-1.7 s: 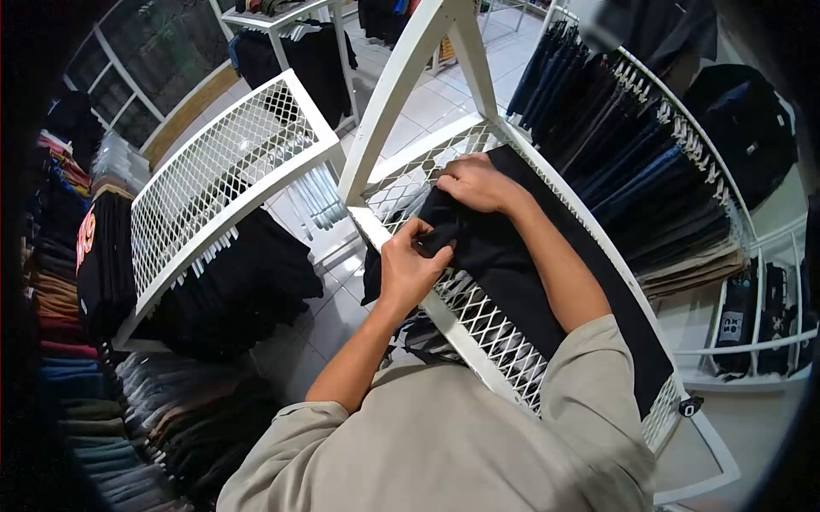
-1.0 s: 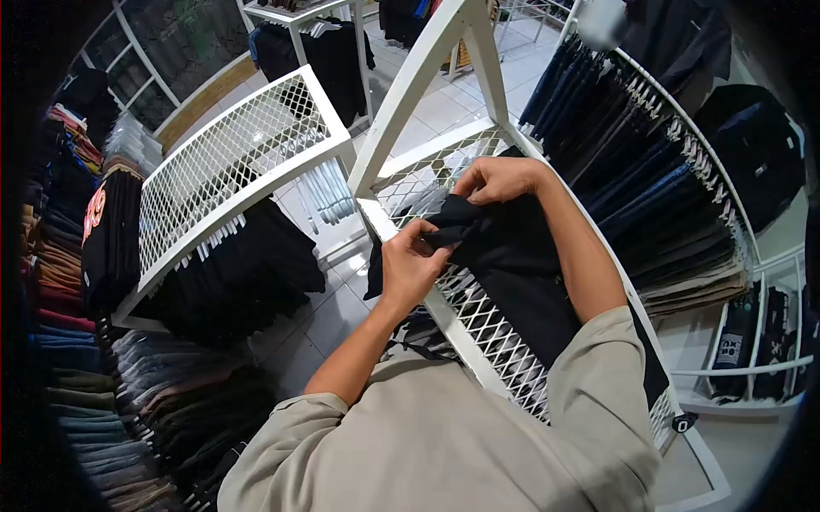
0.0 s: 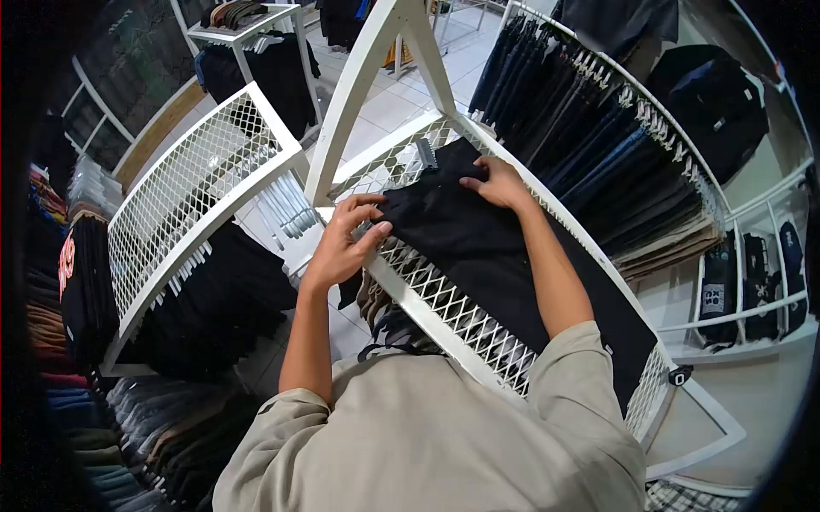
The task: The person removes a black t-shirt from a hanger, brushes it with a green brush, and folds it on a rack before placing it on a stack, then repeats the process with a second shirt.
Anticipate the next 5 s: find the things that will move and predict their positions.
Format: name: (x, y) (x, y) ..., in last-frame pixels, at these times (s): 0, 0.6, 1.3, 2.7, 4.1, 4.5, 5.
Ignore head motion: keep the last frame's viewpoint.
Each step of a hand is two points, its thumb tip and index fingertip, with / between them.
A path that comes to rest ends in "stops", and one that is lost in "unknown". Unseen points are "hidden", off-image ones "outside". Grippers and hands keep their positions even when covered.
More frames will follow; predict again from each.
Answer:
black t-shirt with green print: (500, 262) (505, 255) (523, 273) (523, 273) (509, 259) (472, 232) (462, 251)
green brush: hidden (614, 445) (614, 445) (634, 447) hidden (626, 446) (626, 446)
left hand: (388, 228)/(380, 219) (392, 202)/(377, 200) (442, 300)/(448, 265) (600, 446)/(615, 430) (581, 357)/(587, 346) (383, 214)/(396, 203) (391, 218)/(362, 204)
right hand: (462, 181)/(477, 165) (506, 187)/(517, 170) (548, 359)/(571, 351) (621, 450)/(638, 440) (678, 269)/(665, 266) (499, 129)/(506, 126) (451, 152)/(468, 146)

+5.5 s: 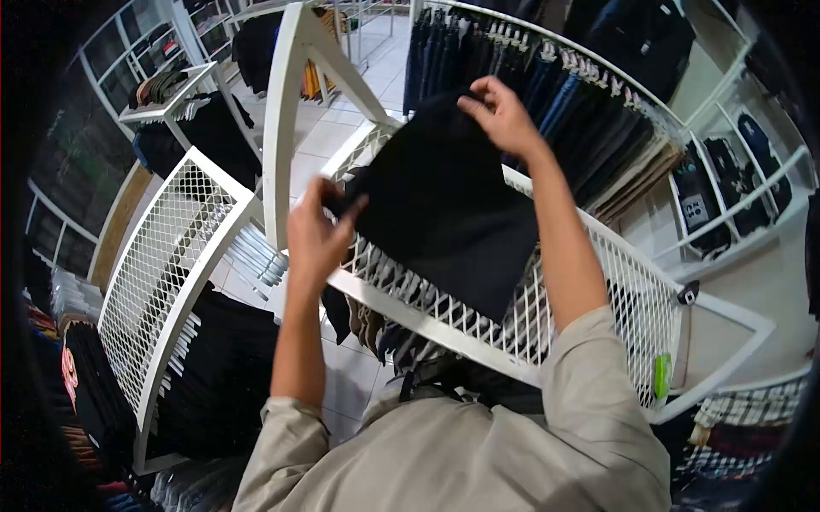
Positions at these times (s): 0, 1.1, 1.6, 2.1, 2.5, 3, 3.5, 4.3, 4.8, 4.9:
black t-shirt with green print: (446, 211) (522, 301) (479, 367) (440, 381) (288, 440) (154, 456) hidden (87, 405) (89, 387) (87, 393)
left hand: (360, 199)/(336, 195) (472, 359)/(465, 353) (424, 444)/(420, 407) (392, 403)/(386, 375) (249, 464)/(244, 421) (147, 489)/(135, 452) unknown
right hand: (458, 103)/(467, 95) (558, 406)/(564, 392) (556, 413)/(544, 400) (514, 396)/(493, 388) (330, 438)/(325, 407) (158, 456)/(150, 425) unknown

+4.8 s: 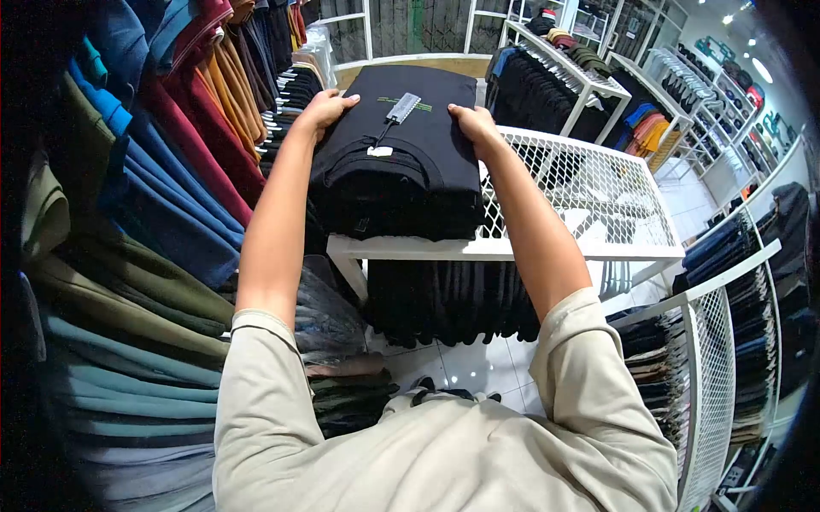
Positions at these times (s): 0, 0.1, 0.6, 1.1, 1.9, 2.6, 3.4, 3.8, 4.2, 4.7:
left hand: (362, 96)/(339, 94) (354, 86)/(335, 78) (347, 121)/(325, 114) (383, 78)/(380, 70) (387, 101)/(385, 91) (517, 317)/(512, 292) (551, 303)/(551, 284) (543, 303)/(543, 280) (536, 305)/(538, 276) (549, 285)/(534, 264)
right hand: (450, 105)/(452, 115) (447, 96)/(455, 97) (437, 124)/(467, 116) (400, 78)/(415, 73) (412, 96)/(423, 90) (550, 309)/(548, 302) (558, 276)/(564, 268) (549, 281)/(563, 266) (545, 281)/(563, 265) (559, 281)/(560, 271)

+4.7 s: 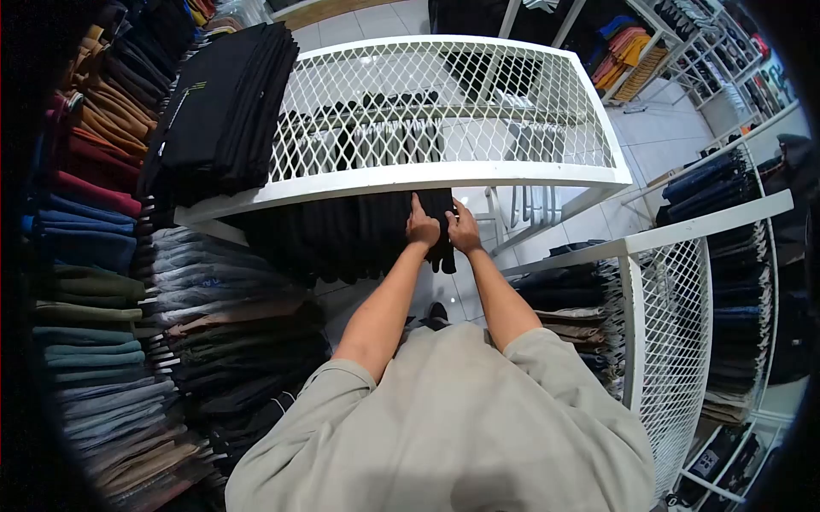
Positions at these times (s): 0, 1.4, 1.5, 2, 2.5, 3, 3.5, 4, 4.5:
black t-shirt with reddish print: hidden (486, 230) (487, 229) (490, 249) (498, 384) (523, 481) outside outside (523, 509)
white hanger with red label: hidden hidden hidden hidden (538, 337) (572, 468) (592, 508) (590, 496) (563, 489)
left hand: (429, 217)/(410, 192) (477, 234)/(476, 201) (476, 236)/(474, 204) (474, 260)/(481, 228) (523, 346)/(544, 305) (560, 476)/(579, 470) outside/(590, 505) (589, 505)/(584, 494) (565, 496)/(554, 487)
right hand: (447, 211)/(452, 198) (500, 205)/(509, 212) (501, 212)/(511, 220) (507, 281)/(517, 282) (528, 408)/(538, 409) (558, 509)/(571, 510) outside outside outside

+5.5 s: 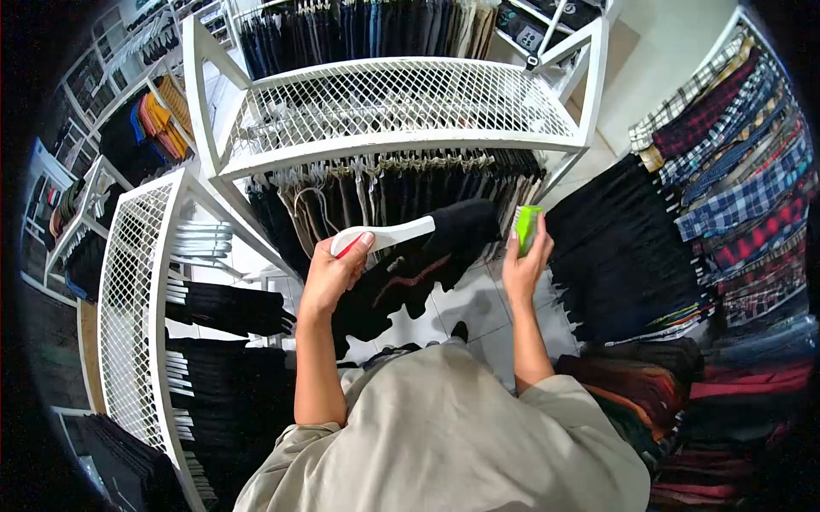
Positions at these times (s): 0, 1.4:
white hanger with red label: (364, 239) (389, 270)
green brush: (525, 228) (503, 219)
left hand: (371, 235)/(371, 252) (378, 284)/(395, 249)
right hand: (515, 234)/(541, 214) (500, 228)/(512, 203)

